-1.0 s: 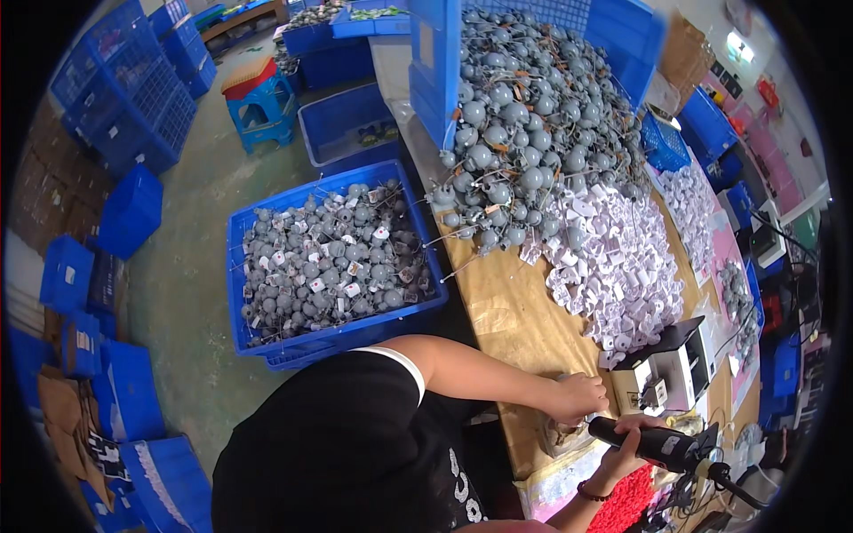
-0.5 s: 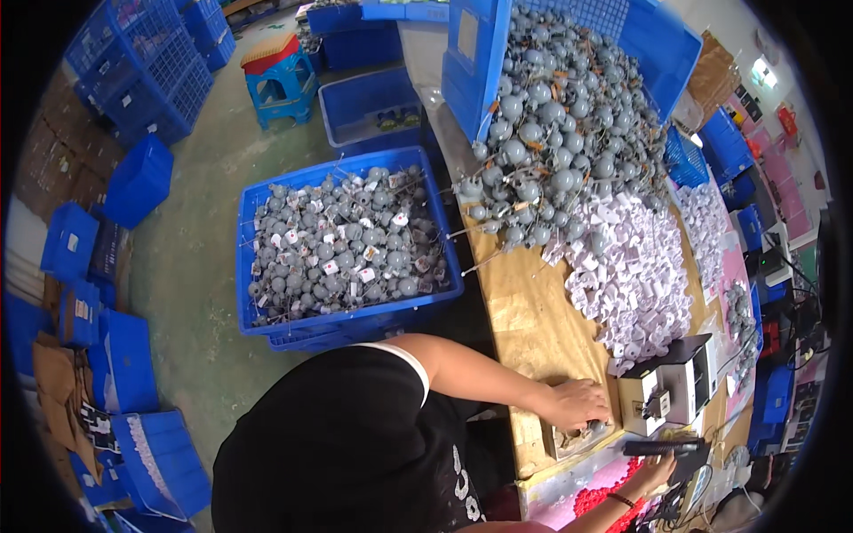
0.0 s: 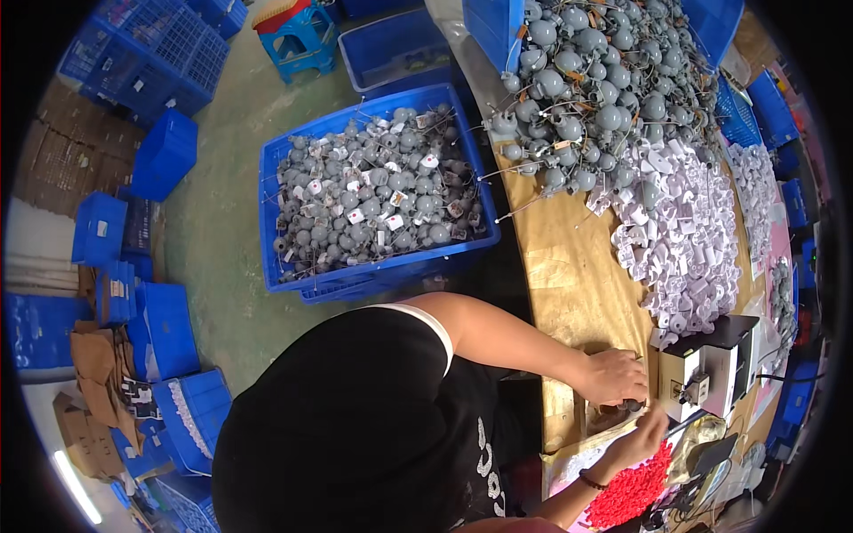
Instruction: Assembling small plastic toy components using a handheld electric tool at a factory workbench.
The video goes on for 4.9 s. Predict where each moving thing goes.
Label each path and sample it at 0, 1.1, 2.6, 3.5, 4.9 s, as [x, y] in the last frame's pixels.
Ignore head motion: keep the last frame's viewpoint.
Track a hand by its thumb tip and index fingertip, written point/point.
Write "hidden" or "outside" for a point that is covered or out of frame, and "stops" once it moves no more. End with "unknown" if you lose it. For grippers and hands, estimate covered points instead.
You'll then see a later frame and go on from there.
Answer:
left hand: [621, 403]/[635, 398] [420, 116]/[433, 108] [605, 404]/[623, 394] [676, 113]/[683, 117] [713, 323]/[718, 330]
right hand: [659, 413]/[658, 405] [656, 459]/[662, 456] [657, 460]/[660, 458] [602, 408]/[615, 399] [707, 362]/[701, 338]

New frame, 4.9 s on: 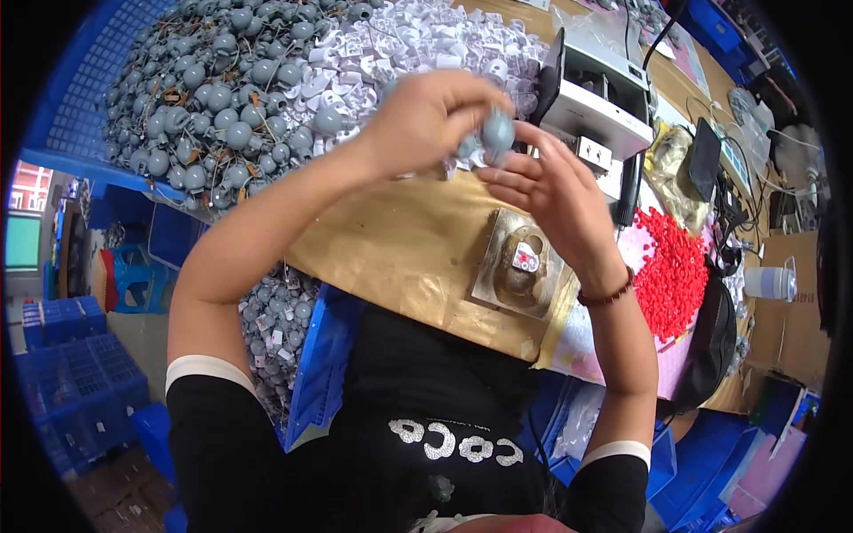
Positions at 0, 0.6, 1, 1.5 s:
gray ball toy part with cords: [497, 132] [487, 183] [496, 178] [509, 170]
left hand: [485, 118]/[503, 112] [436, 183]/[447, 167] [463, 171]/[465, 166] [438, 151]/[440, 152]
right hand: [538, 148]/[508, 136] [483, 210]/[478, 206] [492, 163]/[487, 166] [517, 144]/[509, 144]

